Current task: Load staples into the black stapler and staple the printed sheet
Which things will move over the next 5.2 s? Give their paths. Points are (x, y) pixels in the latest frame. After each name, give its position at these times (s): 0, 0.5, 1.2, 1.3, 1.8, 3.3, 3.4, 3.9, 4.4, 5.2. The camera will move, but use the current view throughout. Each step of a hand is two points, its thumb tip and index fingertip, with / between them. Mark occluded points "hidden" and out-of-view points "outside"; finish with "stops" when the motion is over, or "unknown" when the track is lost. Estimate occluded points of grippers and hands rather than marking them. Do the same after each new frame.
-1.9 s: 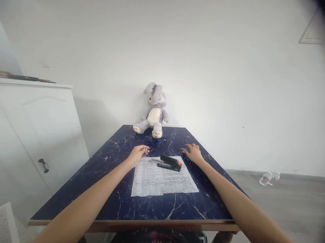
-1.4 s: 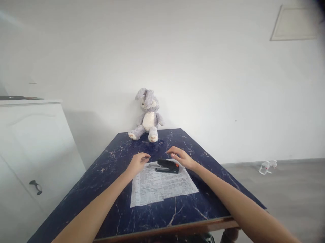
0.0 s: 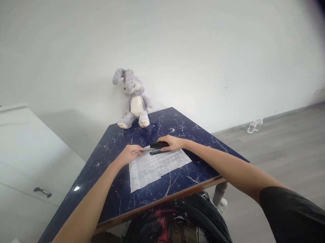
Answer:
black stapler with orange button: (160, 147) (157, 151) (179, 145) (175, 146) (138, 160) (176, 127) (179, 131) (179, 140) stops
printed paper sheet: (157, 166) (158, 164) (177, 157) (173, 159) (133, 177) (148, 160) (149, 161) (147, 160) (145, 160) (144, 159)
left hand: (144, 153)/(147, 150) (147, 154)/(149, 146) (139, 142)/(143, 143) (134, 138)/(138, 140) (106, 134)/(113, 137) (140, 145)/(141, 147) (140, 145)/(141, 147) (138, 145)/(140, 145) (137, 144)/(139, 145) (135, 143)/(138, 144)
right hand: (160, 151)/(158, 147) (160, 155)/(155, 149) (171, 142)/(165, 135) (165, 144)/(160, 137) (132, 156)/(127, 146) (173, 129)/(173, 127) (177, 132)/(175, 130) (176, 146)/(173, 143) (161, 136)/(171, 142) (166, 136)/(170, 141)

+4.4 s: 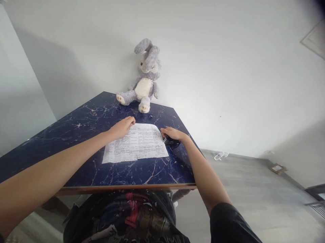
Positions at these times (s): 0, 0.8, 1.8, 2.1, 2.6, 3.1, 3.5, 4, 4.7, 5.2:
black stapler with orange button: (172, 140) (170, 140) (170, 143) (169, 144) (170, 138) (164, 125) (146, 139) (148, 140) (143, 128) (147, 127)
printed paper sheet: (136, 143) (136, 142) (135, 142) (136, 143) (142, 143) (148, 146) (146, 148) stops
left hand: (132, 124)/(134, 126) (131, 123)/(133, 125) (131, 123)/(133, 125) (131, 124)/(134, 126) (141, 139)/(144, 136) (143, 131)/(144, 132) (139, 121)/(139, 127) (137, 120)/(139, 127) (133, 116)/(140, 126) (136, 118)/(135, 121)
right hand: (160, 128)/(165, 137) (162, 130)/(163, 137) (160, 132)/(162, 136) (159, 133)/(162, 136) (168, 140)/(165, 139) (164, 124)/(165, 125) (151, 142)/(148, 139) (158, 145)/(149, 138) (155, 131)/(144, 125) (153, 131)/(148, 126)

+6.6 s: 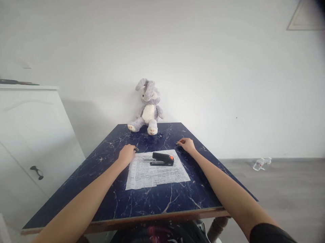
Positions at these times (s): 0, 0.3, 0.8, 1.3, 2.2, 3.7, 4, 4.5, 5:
black stapler with orange button: (162, 159) (162, 159) (162, 159) (162, 158) (162, 158) (162, 158) (161, 158) (160, 159) (173, 157)
printed paper sheet: (156, 170) (156, 170) (156, 170) (156, 170) (156, 170) (156, 170) (156, 170) (156, 170) (170, 168)
left hand: (134, 151)/(135, 150) (135, 151)/(142, 149) (139, 149)/(141, 151) (150, 149)/(148, 150) (149, 147)/(150, 150) (151, 163)/(153, 155) (147, 164)/(151, 157) (154, 161)/(156, 156) (145, 151)/(145, 151)
right hand: (178, 142)/(179, 143) (178, 141)/(178, 141) (177, 141)/(177, 142) (158, 161)/(156, 156) (159, 161)/(159, 159) (160, 161)/(160, 159) (160, 161)/(161, 159) (159, 162)/(159, 159) (173, 162)/(168, 157)

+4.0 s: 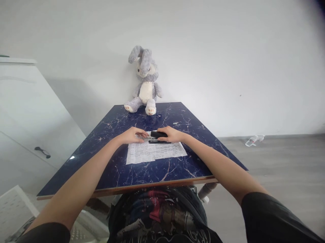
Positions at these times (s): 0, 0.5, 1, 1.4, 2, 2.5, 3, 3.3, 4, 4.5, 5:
black stapler with orange button: (159, 137) (158, 137) (171, 135) (180, 134) (151, 142) (144, 142) (158, 140) (158, 140) (180, 126) (180, 132) (179, 133)
printed paper sheet: (155, 148) (155, 148) (167, 145) (176, 143) (144, 158) (138, 155) (154, 152) (153, 153) (153, 146) (148, 140) (147, 140)
small strip of staples: hidden hidden hidden hidden hidden (125, 117) (122, 131) stops
left hand: (145, 142)/(149, 136) (152, 139)/(154, 134) (143, 131)/(143, 130) (141, 125)/(143, 127) (123, 116)/(126, 119) (122, 117)/(126, 120) (148, 132)/(150, 132) (147, 136)/(152, 134) (147, 134)/(149, 132) (141, 130)/(143, 128) (142, 130)/(145, 128)
right hand: (158, 140)/(159, 137) (156, 140)/(156, 137) (171, 140)/(166, 135) (176, 130)/(172, 125) (139, 135)/(136, 128) (140, 134)/(137, 128) (157, 132)/(154, 127) (155, 131)/(154, 131) (179, 128)/(178, 125) (179, 135)/(177, 133) (176, 107)/(168, 109)

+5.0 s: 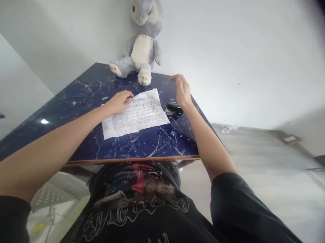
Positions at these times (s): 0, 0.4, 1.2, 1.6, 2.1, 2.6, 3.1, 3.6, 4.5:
black stapler with orange button: (174, 111) (175, 110) (177, 110) (175, 111) (177, 109) (153, 107) (151, 109) (148, 102) (149, 109)
printed paper sheet: (135, 114) (135, 117) (135, 117) (135, 117) (135, 118) (137, 121) stops
left hand: (130, 101)/(134, 99) (130, 103)/(135, 101) (131, 103)/(135, 102) (131, 104)/(135, 102) (139, 113)/(142, 109) (134, 99)/(137, 98) (134, 95)/(138, 100) (131, 92)/(135, 97) (126, 86)/(127, 93)
right hand: (179, 78)/(167, 79) (152, 104)/(151, 97) (156, 104)/(158, 105) (167, 96)/(173, 105) (178, 112)/(174, 110) (150, 108)/(153, 106) (159, 111)/(154, 105) (156, 104)/(145, 96) (149, 112)/(149, 110)

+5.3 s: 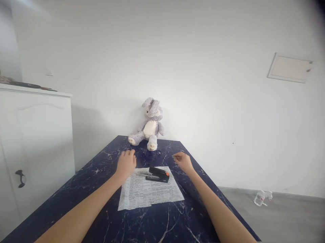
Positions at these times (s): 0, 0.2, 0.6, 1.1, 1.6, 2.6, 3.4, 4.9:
small strip of staples: hidden hidden hidden hidden (136, 160) (143, 165) (143, 170) hidden
right hand: (174, 159)/(173, 157) (182, 164)/(181, 162) (183, 164)/(180, 163) (184, 163)/(180, 162) (161, 170)/(158, 163) (154, 178)/(151, 168) (156, 177)/(153, 167) (155, 180)/(152, 173)

